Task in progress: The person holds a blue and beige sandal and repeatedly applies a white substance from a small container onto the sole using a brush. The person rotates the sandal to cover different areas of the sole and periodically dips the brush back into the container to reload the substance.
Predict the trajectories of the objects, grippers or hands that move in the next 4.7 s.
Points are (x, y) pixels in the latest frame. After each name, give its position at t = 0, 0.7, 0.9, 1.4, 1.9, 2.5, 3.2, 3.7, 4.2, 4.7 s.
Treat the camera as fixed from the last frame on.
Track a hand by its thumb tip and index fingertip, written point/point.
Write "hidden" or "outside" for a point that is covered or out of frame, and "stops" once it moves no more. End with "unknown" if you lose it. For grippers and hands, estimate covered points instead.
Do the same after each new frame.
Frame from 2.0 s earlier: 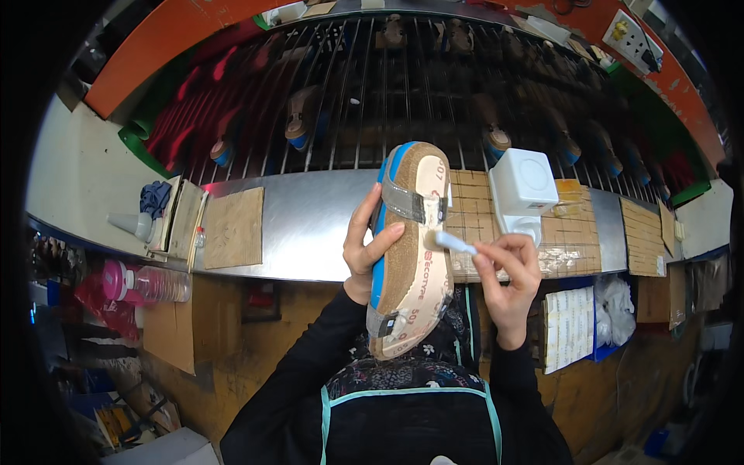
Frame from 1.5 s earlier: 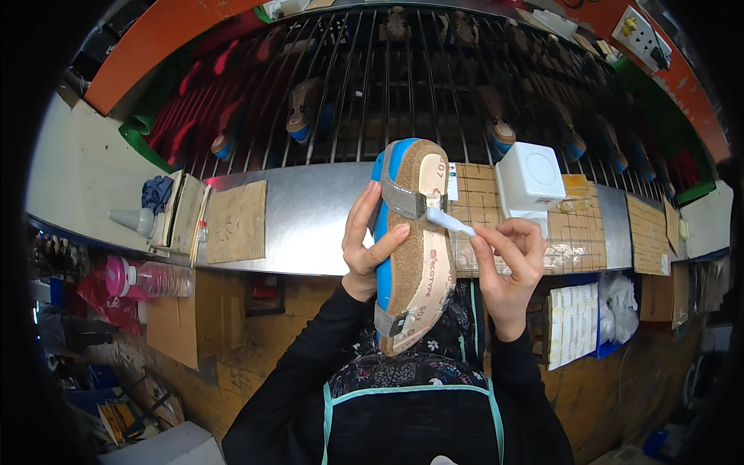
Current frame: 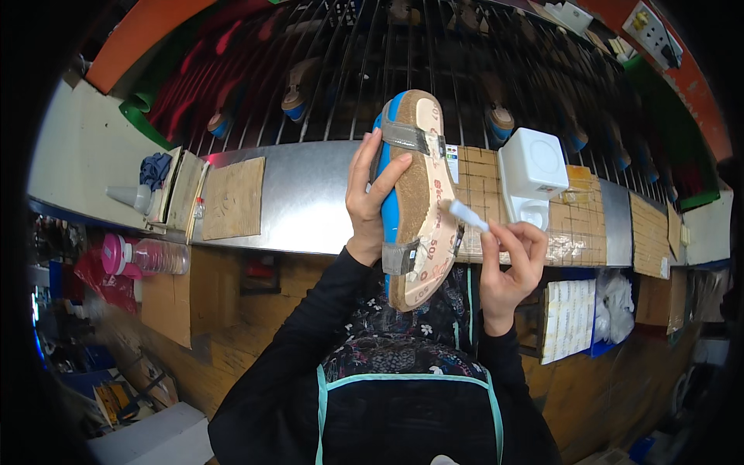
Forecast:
blue and beige sandal: (416, 200) (404, 198) (400, 198) (399, 189) (408, 185) (414, 195) (418, 221) (381, 199) (348, 237) (424, 226)
white glue brush: (474, 219) (449, 233) (446, 256) (446, 258) (456, 274) (454, 270) (450, 285) (539, 240) (542, 240) (516, 224)
right hand: (483, 235)/(491, 221) (457, 246)/(463, 233) (456, 266)/(460, 253) (451, 266)/(461, 253) (459, 278)/(468, 269) (463, 278)/(472, 263) (451, 284)/(462, 276) (544, 249)/(548, 250) (553, 250)/(555, 252) (527, 236)/(533, 233)

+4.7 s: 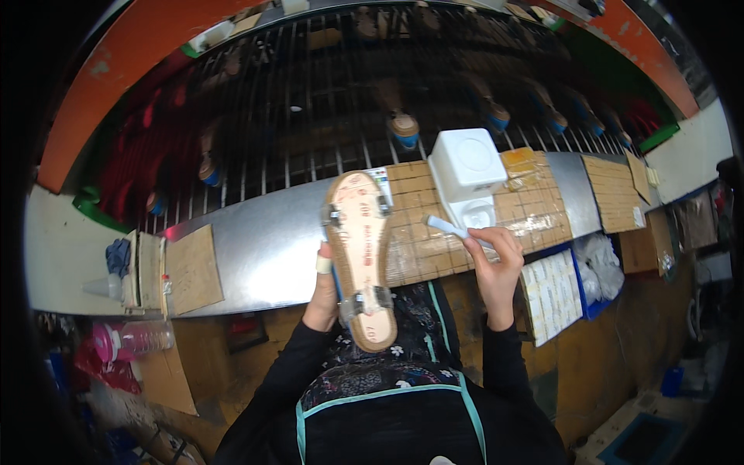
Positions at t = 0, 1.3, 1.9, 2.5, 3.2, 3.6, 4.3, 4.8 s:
blue and beige sandal: (360, 258) (347, 278) (342, 281) (333, 256) (320, 243) (286, 241) (307, 236) (345, 236)
white glue brush: (456, 230) (387, 265) (380, 249) (375, 272) (375, 263) (372, 283) (382, 315) (376, 304)
left hand: (317, 243)/(358, 228) (319, 256)/(364, 254) (318, 258)/(359, 249) (295, 221)/(341, 213) (274, 217)/(321, 201) (257, 240)/(286, 214) (257, 204)/(303, 180) (302, 193)/(349, 182)
right hand: (470, 239)/(475, 234) (402, 269)/(402, 257) (396, 257)/(396, 244) (390, 279)/(389, 266) (394, 272)/(393, 257) (393, 291)/(393, 279) (395, 313)/(393, 306) (391, 304)/(389, 293)

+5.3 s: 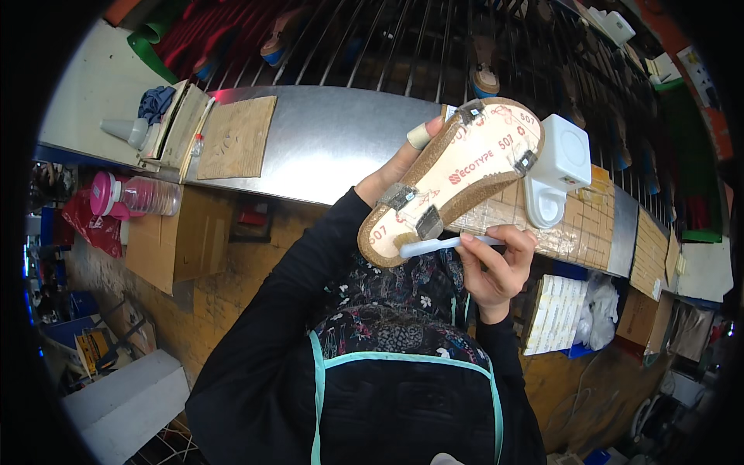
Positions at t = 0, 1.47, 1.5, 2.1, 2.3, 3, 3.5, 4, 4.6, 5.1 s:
blue and beige sandal: (453, 177) (384, 139) (378, 129) (348, 42) (359, 43) (350, 38) stops
blue and beige sandal: (485, 70) (485, 70) (485, 70) (485, 70) (485, 70) (477, 58) (434, 140) (428, 181) (417, 172) (420, 170)
white glue brush: (444, 244) (456, 182) (470, 181) (479, 178) (478, 176) (481, 163) (483, 151) (570, 227) (570, 217) (566, 218)
left hand: (430, 112)/(474, 127) (346, 108)/(403, 116) (335, 98)/(403, 106) (327, 43)/(341, 41) (331, 54)/(345, 51) (410, 94)/(418, 88) (396, 179)/(418, 149) (392, 201)/(409, 175) (379, 189)/(400, 167) (385, 188)/(404, 164)
right hand: (452, 247)/(461, 238) (467, 194)/(466, 185) (472, 192)/(468, 184) (481, 185)/(470, 178) (481, 184)/(467, 177) (456, 69)/(481, 69) (445, 176)/(471, 181) (571, 239)/(570, 237) (575, 230)/(577, 220) (565, 223)/(570, 218)

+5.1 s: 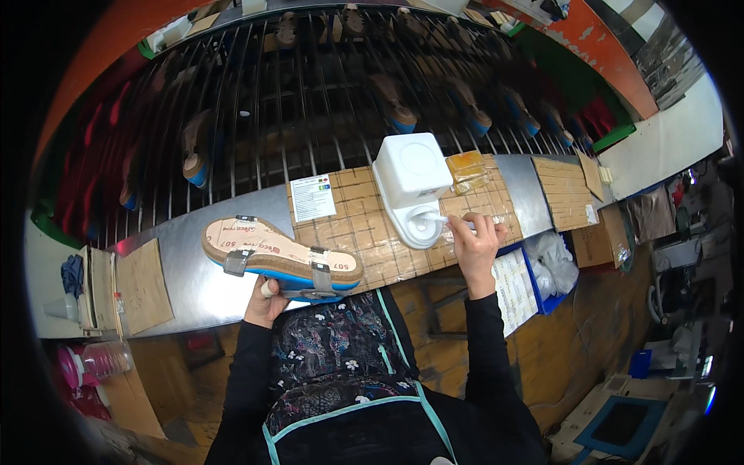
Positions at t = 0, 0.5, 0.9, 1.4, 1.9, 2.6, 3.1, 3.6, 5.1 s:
blue and beige sandal: (282, 259) (286, 256) (290, 255) (271, 262) (224, 276) (238, 257) (235, 258) (228, 263) (225, 272)
white glue brush: (448, 221) (475, 169) (411, 141) (477, 162) (449, 244) stops
taped cardboard sheet: (566, 193) (566, 193) (566, 193) (566, 193) (566, 193) (566, 194) (569, 192) (373, 59) (253, 18)
left hand: (269, 284)/(282, 249) (279, 274)/(289, 239) (281, 270)/(294, 238) (259, 284)/(268, 240) (239, 320)/(189, 241) (222, 274)/(231, 244) (226, 280)/(242, 246) (238, 288)/(259, 252) (235, 298)/(244, 242)
right hand: (451, 225)/(453, 218) (459, 183)/(470, 175) (419, 196)/(414, 135) (482, 174)/(471, 165) (462, 256)/(464, 253) (562, 223)/(555, 230) (573, 234)/(575, 227) (423, 91)/(422, 67) (383, 175)/(382, 149)

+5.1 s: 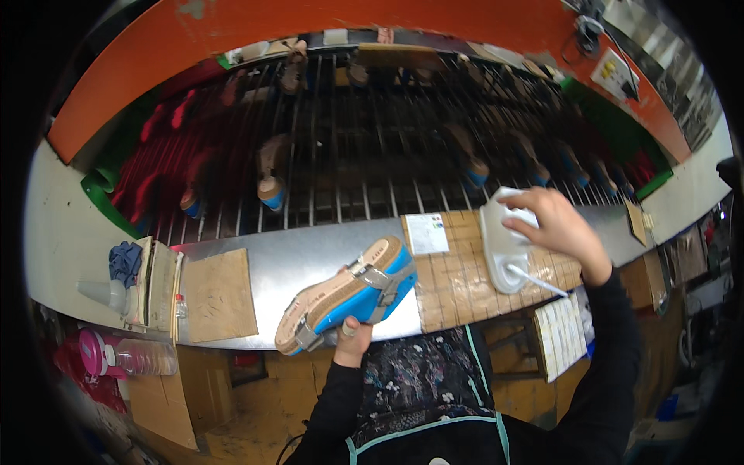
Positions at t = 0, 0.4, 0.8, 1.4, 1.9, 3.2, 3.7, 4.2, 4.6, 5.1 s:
blue and beige sandal: (349, 298) (347, 312) (350, 322) (379, 322) (430, 317) (430, 324) (434, 327) (426, 317) (426, 318) (432, 312)
white glue brush: (537, 280) (523, 275) (528, 275) (524, 276) (522, 279) (477, 275) (475, 294) (471, 315) (467, 292) (472, 310)
left hand: (349, 323)/(346, 270) (367, 360)/(298, 271) (388, 354)/(297, 293) (323, 300)/(380, 267) (435, 307)/(414, 281) (433, 312)/(432, 306) (433, 326)/(428, 300) (433, 309)/(414, 298) (429, 305)/(418, 302) (435, 300)/(425, 292)
right hand: (505, 223)/(502, 200) (528, 284)/(537, 268) (536, 284)/(538, 281) (535, 280)/(535, 283) (529, 284)/(528, 283) (491, 279)/(492, 266) (492, 292)/(493, 281) (484, 319)/(483, 308) (484, 302)/(489, 288) (482, 317)/(486, 304)

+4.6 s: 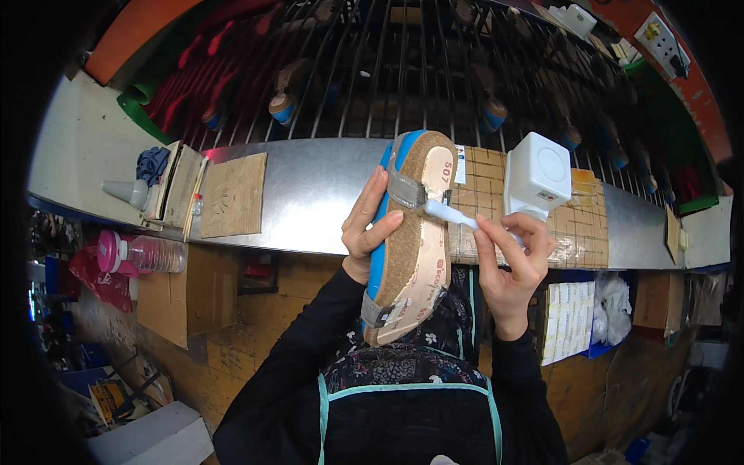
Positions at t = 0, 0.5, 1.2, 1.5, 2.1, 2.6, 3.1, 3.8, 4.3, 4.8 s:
blue and beige sandal: (410, 237) (417, 232) (430, 204) (427, 203) (413, 206) (412, 192) (413, 185) (427, 191) (421, 200) (417, 213)
white glue brush: (457, 217) (461, 242) (462, 262) (486, 207) (453, 240) (462, 263) (462, 257) (457, 284) (460, 273) (461, 277)
left hand: (419, 227)/(401, 215) (425, 222)/(410, 205) (437, 189)/(427, 164) (434, 187)/(422, 158) (420, 193)/(404, 162) (418, 179)/(399, 145) (421, 174)/(393, 137) (452, 183)/(428, 132) (425, 163)/(434, 138) (437, 200)/(448, 153)
right hand: (475, 236)/(480, 218) (472, 254)/(477, 240) (469, 270)/(478, 257) (495, 227)/(504, 213) (464, 255)/(469, 242) (468, 275)/(473, 260) (470, 270)/(482, 255) (478, 281)/(482, 271) (483, 276)/(481, 270) (475, 280)/(478, 274)

